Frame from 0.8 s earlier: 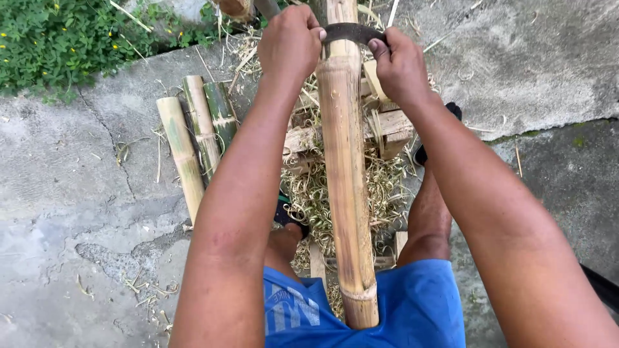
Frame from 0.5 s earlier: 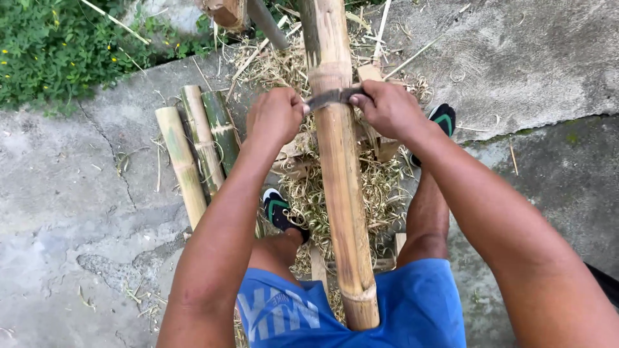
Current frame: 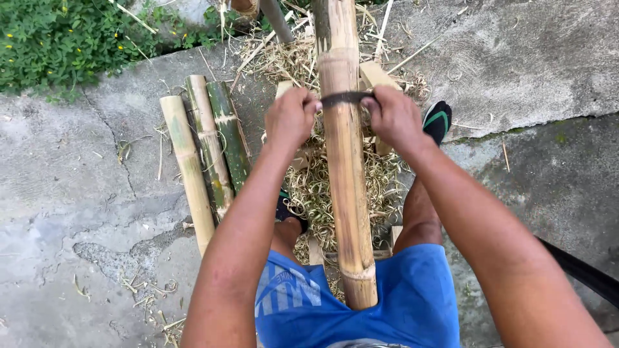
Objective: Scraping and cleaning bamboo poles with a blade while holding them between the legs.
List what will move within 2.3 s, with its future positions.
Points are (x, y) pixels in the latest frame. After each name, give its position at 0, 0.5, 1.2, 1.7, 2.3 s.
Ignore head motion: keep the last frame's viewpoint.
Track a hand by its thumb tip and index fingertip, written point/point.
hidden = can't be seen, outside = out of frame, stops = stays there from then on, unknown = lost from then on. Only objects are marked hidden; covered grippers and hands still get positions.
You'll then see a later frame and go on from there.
curved metal scraping blade: (344, 97) (344, 225) (353, 44) (355, 94) (364, 218)
left hand: (315, 102)/(311, 108) (321, 227)/(323, 231) (328, 37)/(319, 38) (332, 93)/(323, 96) (343, 221)/(341, 222)
right hand: (364, 99)/(377, 106) (368, 218)/(371, 217) (371, 56)/(374, 71) (373, 103)/(382, 113) (379, 220)/(386, 222)

